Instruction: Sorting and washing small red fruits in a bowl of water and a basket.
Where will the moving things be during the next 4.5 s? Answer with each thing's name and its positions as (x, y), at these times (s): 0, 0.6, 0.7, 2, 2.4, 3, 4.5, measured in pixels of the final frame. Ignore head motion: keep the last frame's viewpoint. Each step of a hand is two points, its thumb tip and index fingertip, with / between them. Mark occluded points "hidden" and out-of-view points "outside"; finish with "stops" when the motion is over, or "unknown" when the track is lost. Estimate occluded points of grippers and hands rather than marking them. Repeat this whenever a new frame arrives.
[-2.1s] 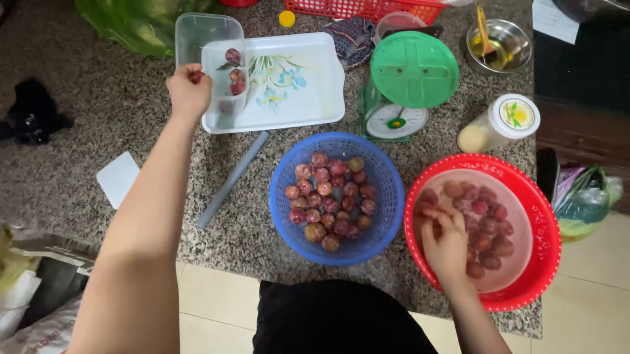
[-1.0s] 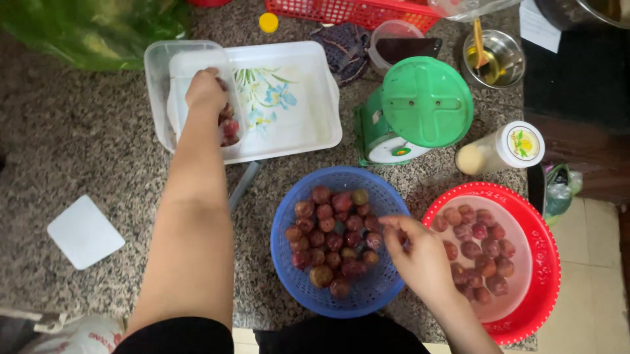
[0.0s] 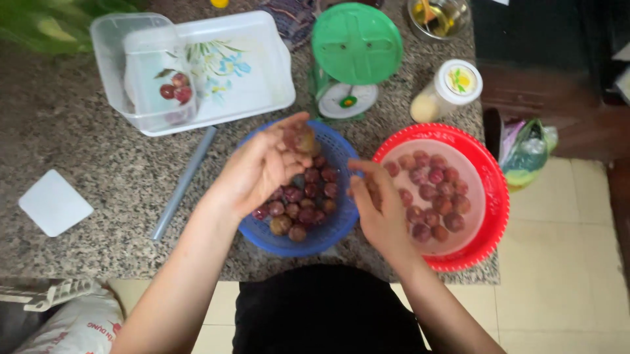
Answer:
handful of red and yellowish plums: (299, 139) (346, 196) (351, 200) hidden hidden hidden hidden
left hand: (283, 132)/(311, 118) (330, 196)/(330, 185) (316, 195)/(320, 194) (274, 204)/(274, 196) (287, 188)/(289, 178) (327, 195)/(301, 184) (311, 205)/(314, 202)
right hand: (354, 182)/(352, 167) (343, 208)/(343, 183) (346, 211)/(349, 185) (370, 181)/(370, 191) (373, 184)/(376, 183) (377, 181)/(379, 186) (371, 186)/(376, 189)

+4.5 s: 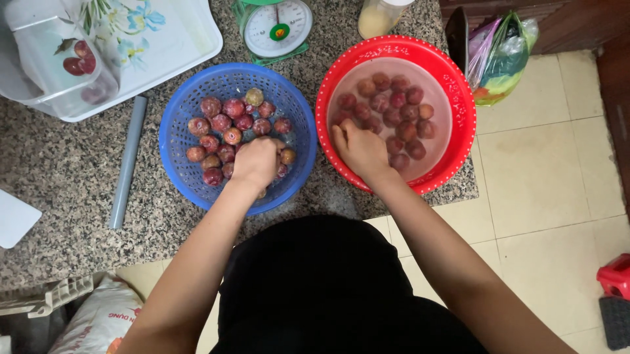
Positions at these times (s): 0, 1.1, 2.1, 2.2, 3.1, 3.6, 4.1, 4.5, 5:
yellow-brown plum: (287, 155) (323, 122) (342, 135) (345, 132) hidden hidden hidden hidden hidden
dark red plum: hidden hidden (264, 140) (264, 140) (262, 140) (337, 116) (350, 118) hidden hidden
left hand: (277, 158)/(281, 155) (310, 131)/(306, 126) (255, 141)/(248, 138) (252, 140)/(248, 140) (268, 153)/(258, 132) (328, 110)/(325, 101) (266, 120)/(268, 108) (263, 139)/(261, 117) (267, 143)/(260, 130)
right hand: (336, 130)/(344, 133) (340, 126)/(336, 108) (333, 134)/(339, 131) (332, 129)/(342, 132) (344, 121)/(344, 120) (337, 133)/(347, 100) (341, 127)/(346, 109) (339, 120)/(342, 122) (336, 124)/(345, 132)

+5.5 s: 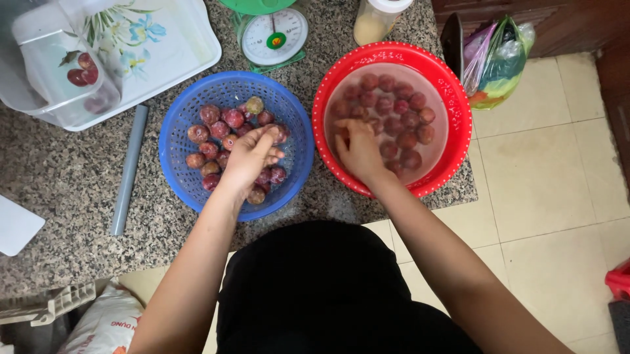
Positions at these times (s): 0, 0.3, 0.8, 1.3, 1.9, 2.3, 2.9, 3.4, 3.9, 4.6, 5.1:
small handful of reddish plums: (275, 135) (282, 135) (315, 134) (348, 127) hidden hidden hidden hidden hidden hidden hidden
left hand: (272, 132)/(280, 131) (272, 127)/(282, 121) (309, 117)/(322, 126) (326, 141)/(334, 105) (279, 142)/(283, 116) (280, 155)/(277, 135) (285, 164)/(268, 150) (289, 167)/(271, 144) stops
right hand: (338, 135)/(341, 123) (337, 128)/(341, 141) (344, 121)/(341, 121) (339, 135)/(345, 117) (331, 135)/(339, 137) (348, 139)/(352, 113) (348, 124)/(350, 118) (341, 131)/(346, 118) (345, 123)/(346, 109) (346, 123)/(347, 109) (351, 124)/(345, 115)

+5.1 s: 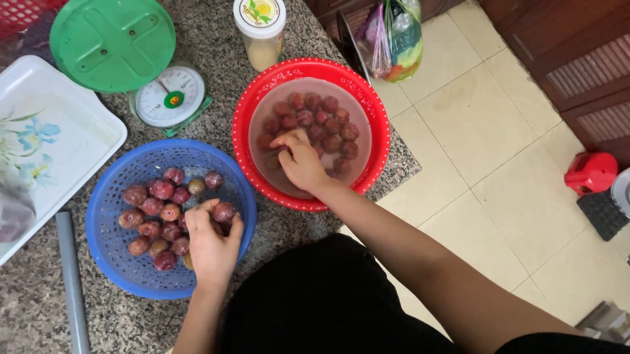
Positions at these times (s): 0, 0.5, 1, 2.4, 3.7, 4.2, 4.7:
right hand: (284, 152)/(276, 145) (289, 152)/(281, 141) (282, 147)/(272, 124) (285, 154)/(268, 144) (406, 46)/(407, 22) (422, 45)/(417, 37) (429, 32)/(426, 34)

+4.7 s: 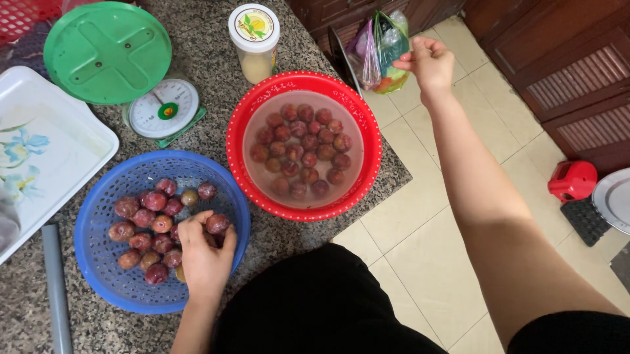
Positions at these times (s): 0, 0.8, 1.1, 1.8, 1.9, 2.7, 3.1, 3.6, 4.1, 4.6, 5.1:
large purple-red plum: (217, 224) (217, 225) (218, 224) (222, 217) (219, 219) (294, 158) (299, 164) hidden hidden hidden hidden
left hand: (229, 228)/(207, 213) (229, 227)/(207, 213) (231, 229)/(209, 213) (234, 225)/(210, 210) (230, 226)/(209, 208) (215, 227)/(201, 213) (214, 227)/(200, 213) (213, 227)/(200, 213) (216, 222)/(209, 209) (217, 201)/(206, 179) (214, 211)/(197, 183)
right hand: (415, 39)/(413, 41) (413, 88)/(425, 78) (386, 85)/(384, 75) (232, 208)/(219, 197) (228, 217)/(215, 201) (285, 163)/(283, 153) (286, 162)/(291, 171) (284, 168)/(290, 158) (291, 162)/(283, 152) (290, 159)/(289, 156) (289, 153)/(286, 138)

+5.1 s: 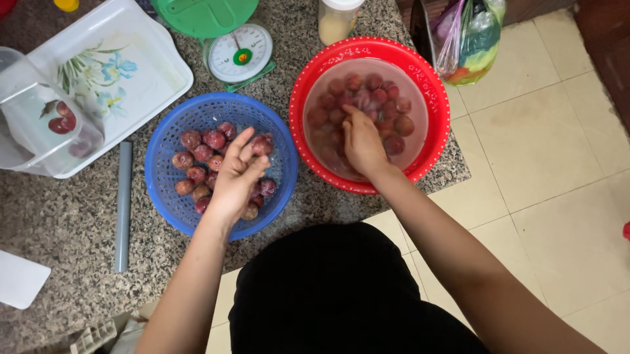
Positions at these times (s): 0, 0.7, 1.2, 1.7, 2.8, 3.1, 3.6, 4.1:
handful of dark red plums: (261, 146) (293, 143) (329, 132) (329, 135) (343, 126) hidden hidden hidden
left hand: (264, 161)/(254, 131) (288, 149)/(294, 125) (311, 134)/(307, 124) (313, 139)/(310, 132) (245, 157)/(239, 159) (242, 164)/(237, 159) (251, 167)/(247, 166) (261, 195)/(272, 176)
right hand: (346, 122)/(346, 106) (322, 151)/(323, 117) (321, 147)/(326, 119) (322, 151)/(324, 122) (337, 131)/(341, 116) (338, 127)/(346, 129) (340, 124)/(349, 126) (339, 125)/(343, 118)

